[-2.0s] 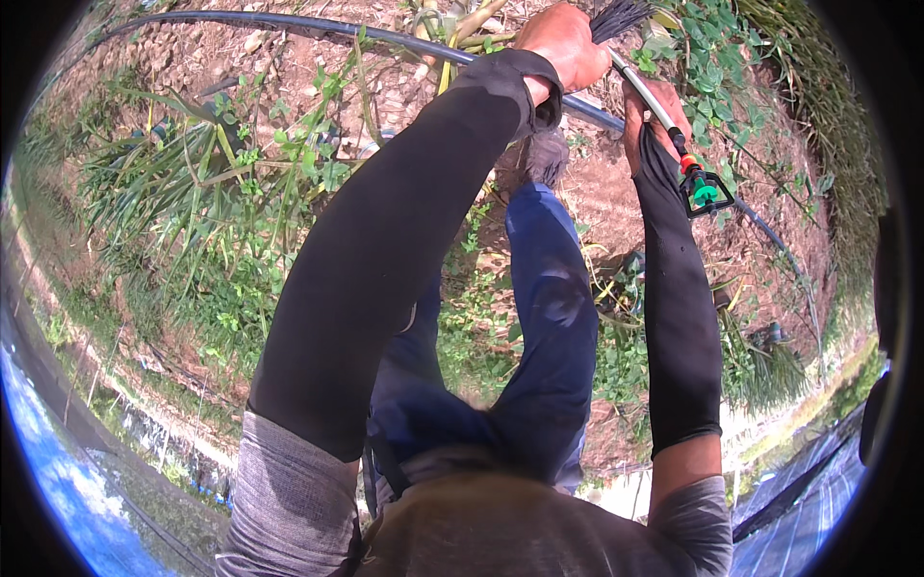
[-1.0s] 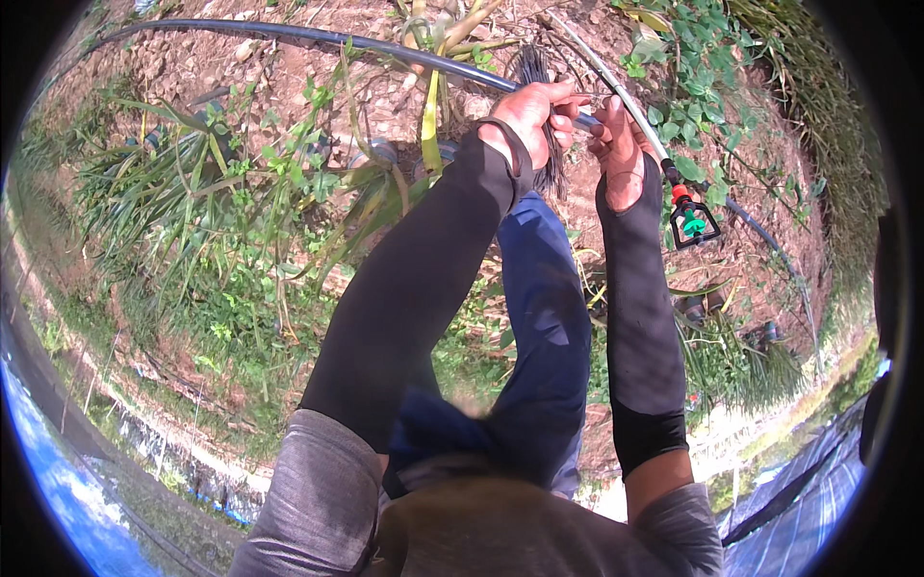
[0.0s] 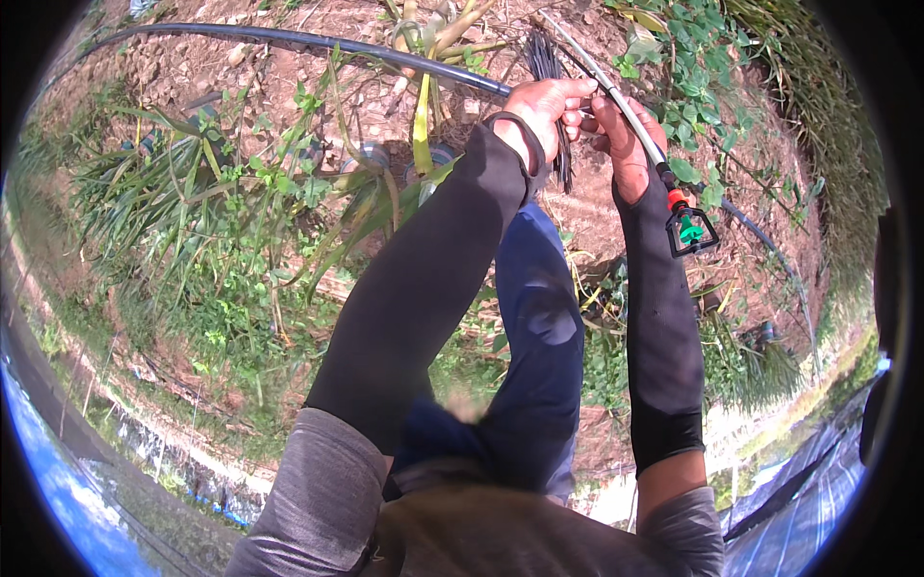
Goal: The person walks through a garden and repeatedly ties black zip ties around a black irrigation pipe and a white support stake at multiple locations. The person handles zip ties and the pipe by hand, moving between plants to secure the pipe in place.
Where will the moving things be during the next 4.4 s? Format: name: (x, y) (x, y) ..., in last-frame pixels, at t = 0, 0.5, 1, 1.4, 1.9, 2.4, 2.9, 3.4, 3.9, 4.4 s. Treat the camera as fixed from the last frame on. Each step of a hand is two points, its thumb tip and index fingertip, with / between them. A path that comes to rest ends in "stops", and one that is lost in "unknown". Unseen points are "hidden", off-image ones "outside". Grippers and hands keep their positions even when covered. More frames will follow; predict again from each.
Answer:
bundle of black ties: (553, 110) (553, 115) (583, 41) (584, 27) (545, 97) (555, 114) (547, 110) (583, 43) (575, 21) (555, 64)
white stake with sprinkler head: (635, 124) (631, 124) (617, 113) (627, 114) (606, 107) (602, 101) (600, 109) (624, 104) (626, 107) (610, 116)
single black tie: (592, 104) (590, 100) (604, 84) (616, 71) (608, 87) (602, 84) (597, 88) (610, 61) (614, 63) (595, 63)
left hand: (593, 84)/(588, 92) (588, 84)/(585, 90) (588, 71)/(566, 66) (611, 65)/(589, 57) (584, 85)/(584, 80) (570, 72)/(574, 68) (579, 83)/(581, 85) (604, 60)/(599, 58) (614, 56)/(605, 50) (590, 42)/(599, 44)
right hand: (600, 98)/(593, 98) (592, 97)/(592, 104) (605, 102)/(601, 89) (629, 100)/(623, 86) (633, 91)/(624, 79) (625, 81)/(618, 72) (617, 88)/(614, 79) (618, 71)/(616, 64) (620, 74)/(620, 64) (613, 82)/(607, 54)

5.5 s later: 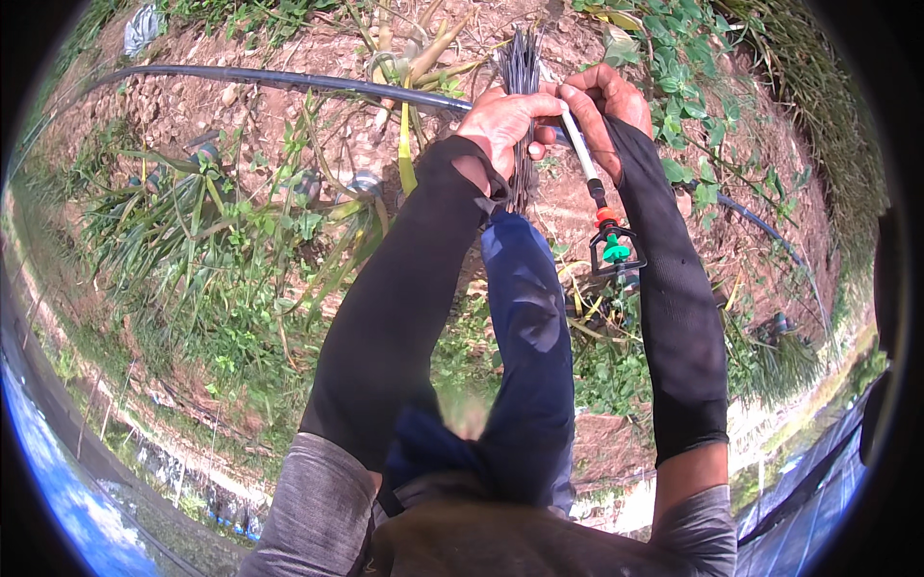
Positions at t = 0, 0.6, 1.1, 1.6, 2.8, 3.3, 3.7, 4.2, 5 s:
bundle of black ties: (521, 115) (515, 111) (510, 109) (508, 112) (504, 119) (506, 116) (506, 119) (500, 120) (496, 112)
white stake with sprinkler head: (576, 141) (564, 138) (558, 141) (558, 141) (550, 157) (557, 159) (556, 160) (548, 162) (545, 155)
single black tie: (562, 98) (555, 95) (553, 99) (553, 102) (548, 114) (555, 113) (553, 116) (547, 115) (543, 113)
left hand: (560, 104)/(559, 97) (551, 99)/(553, 95) (547, 102)/(552, 97) (549, 100)/(552, 99) (540, 110)/(544, 109) (547, 114)/(548, 114) (546, 112)/(549, 113) (537, 115)/(540, 115) (534, 109)/(536, 110)
right hand: (568, 92)/(574, 86) (581, 111)/(571, 89) (583, 105)/(571, 95) (564, 108)/(567, 100) (574, 119)/(569, 113) (568, 122)/(562, 111) (566, 124)/(568, 114) (558, 112)/(555, 124) (558, 119)/(558, 108)

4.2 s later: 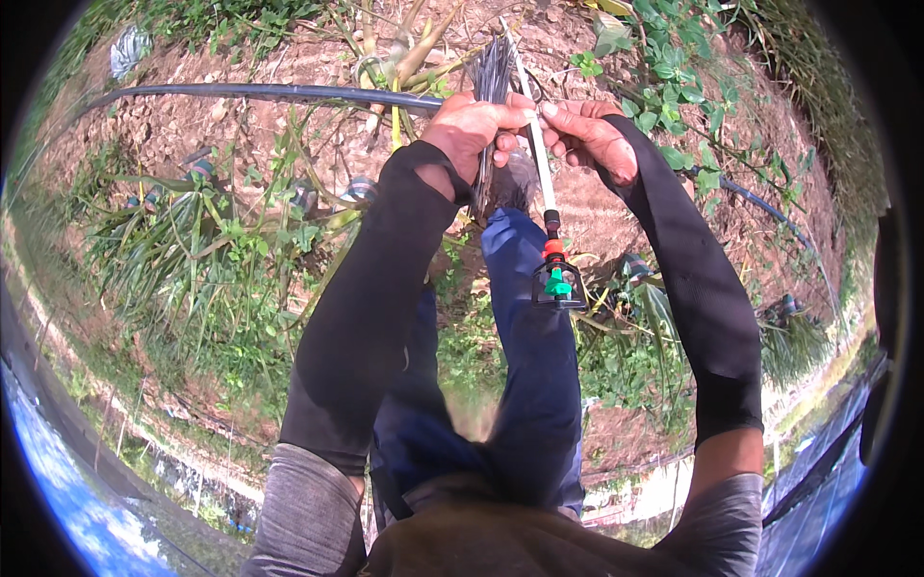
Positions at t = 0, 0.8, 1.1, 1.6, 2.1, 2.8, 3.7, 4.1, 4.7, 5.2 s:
bundle of black ties: (488, 121) (483, 113) (491, 120) (478, 126) (408, 312) (373, 482) (327, 501) (280, 496) (221, 451) (180, 433)
white stake with sprinkler head: (541, 162) (537, 155) (545, 164) (580, 120) (587, 123) hidden hidden hidden hidden hidden
left hand: (527, 113)/(530, 114) (522, 108)/(525, 108) (529, 115)/(530, 113) (516, 105)/(513, 93) (430, 310)/(441, 291) (368, 481)/(384, 480) (321, 501)/(326, 501) (280, 498)/(283, 496) (223, 455)/(226, 450) (178, 436)/(178, 431)
right hand: (548, 108)/(546, 121) (549, 116)/(547, 105) (540, 111)/(548, 119) (583, 92)/(563, 97) (572, 150)/(574, 138) (548, 376)/(554, 364) (312, 507)/(314, 497) (271, 506)/(273, 504) (213, 457)/(215, 455) (168, 430)/(168, 430)

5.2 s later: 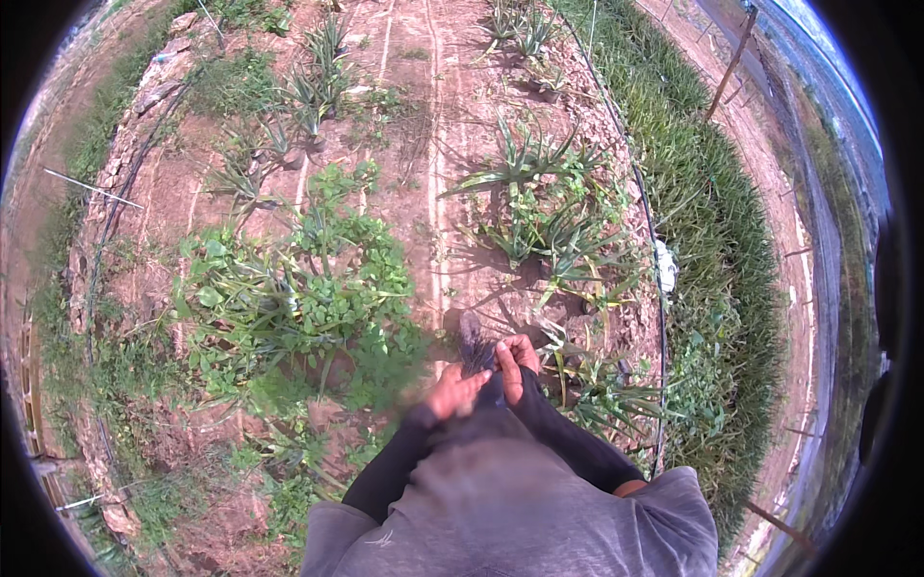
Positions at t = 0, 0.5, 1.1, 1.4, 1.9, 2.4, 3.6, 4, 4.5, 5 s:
bundle of black ties: (472, 364) (434, 168) (445, 49) (457, 23) (502, 15) (556, 7) (673, 95) (700, 155) (709, 179) (700, 180)
single black tie: hidden hidden hidden hidden hidden (558, 19) (666, 124) (687, 176) (698, 198) (695, 201)
left hand: (480, 368)/(485, 366) (445, 174)/(444, 187) (445, 52)/(448, 59) (465, 23)/(462, 32) (503, 15)/(499, 20) (554, 7)/(551, 8) (673, 100)/(672, 104) (697, 157)/(695, 157) (705, 182)/(703, 181) (703, 198)/(703, 198)
right hand: (499, 343)/(503, 345) (476, 138)/(476, 143) (468, 58)/(468, 61) (464, 39)/(461, 41) (503, 23)/(504, 24) (553, 18)/(552, 20) (661, 117)/(663, 123) (684, 171)/(686, 178) (693, 194)/(694, 200) (694, 202)/(693, 203)

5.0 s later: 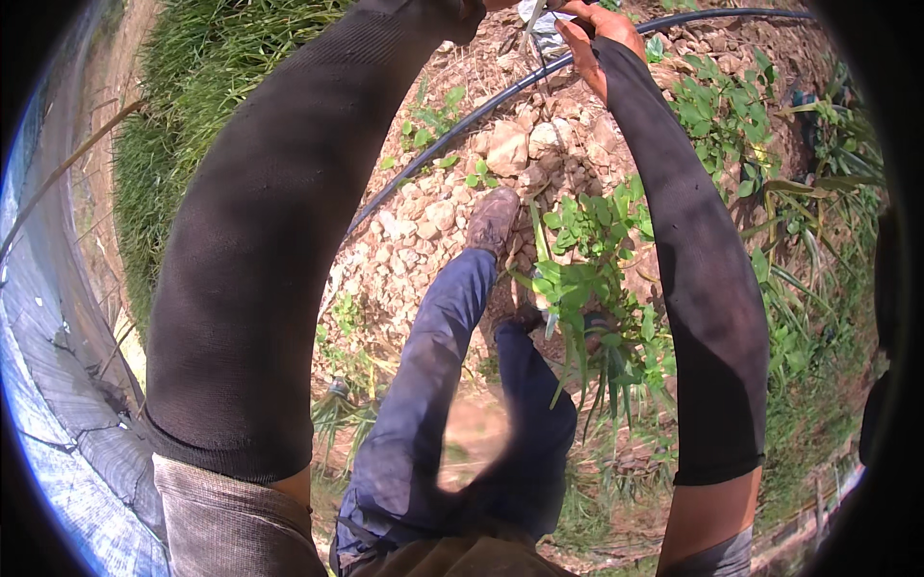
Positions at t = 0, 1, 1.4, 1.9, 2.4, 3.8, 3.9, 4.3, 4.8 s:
bundle of black ties: (465, 23) (502, 79) (506, 79) (501, 79) (487, 75) (521, 63) (516, 58) (508, 16) (517, 21)
white stake with sprinkler head: (536, 17) (554, 20) (558, 18) hidden hidden (570, 4) (566, 6) outside (573, 6)
single black tie: (554, 17) (550, 33) (552, 36) (556, 28) (547, 20) stops
left hand: outside (533, 32)/(539, 38) (542, 28)/(549, 37) (553, 32)/(548, 24) (530, 18)/(531, 22) (535, 24)/(542, 28) (531, 21)/(534, 22) outside/(531, 6) outside
right hand: (568, 23)/(571, 23) (554, 45)/(555, 32) (559, 45)/(557, 34) (572, 33)/(571, 24) (574, 27)/(575, 21) (559, 29)/(565, 14) (562, 27)/(570, 19) (575, 16)/(568, 9) (563, 5)/outside

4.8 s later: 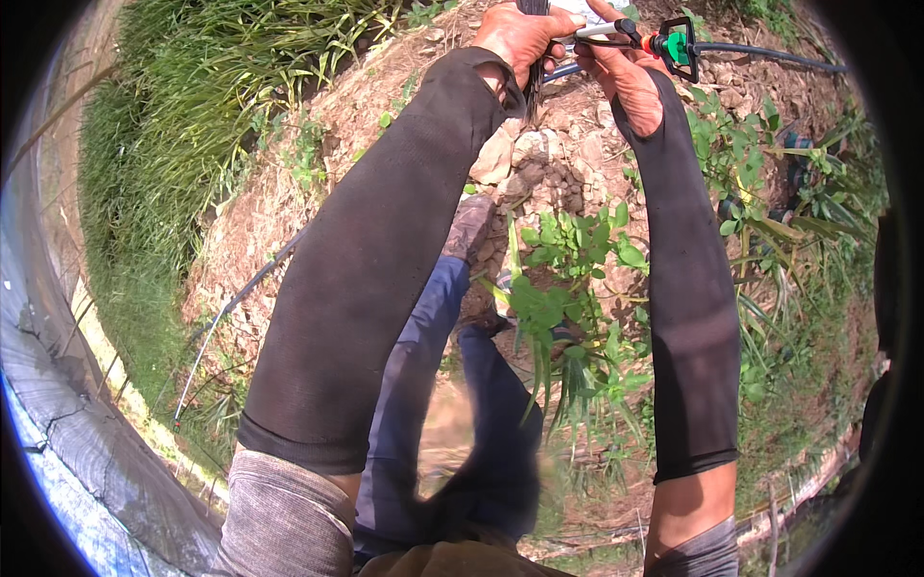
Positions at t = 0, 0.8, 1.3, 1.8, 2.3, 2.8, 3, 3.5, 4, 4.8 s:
bundle of black ties: (536, 40) (536, 29) (477, 126) (471, 125) (569, 45) (577, 44) (569, 51) (589, 56) (510, 139) (503, 288)
white stake with sprinkler head: (596, 30) (604, 54) (601, 54) (587, 53) (612, 51) (612, 51) (603, 60) (621, 64) (589, 50) (578, 55)
left hand: (575, 17)/(572, 16) (581, 53)/(575, 47) (520, 136)/(516, 129) (508, 139)/(501, 127) (579, 71)/(557, 50) (574, 67)/(569, 44) (572, 73)/(560, 52) (581, 79)/(576, 55) (521, 151)/(511, 124) (511, 301)/(501, 272)
right hand: (595, 35)/(593, 6) (590, 22)/(581, 39) (605, 58)/(592, 36) (605, 51)/(586, 28) (617, 51)/(616, 37) (619, 53)/(608, 35) (608, 53)/(598, 44) (604, 50)/(599, 48) (602, 51)/(583, 39) (597, 57)/(577, 42)

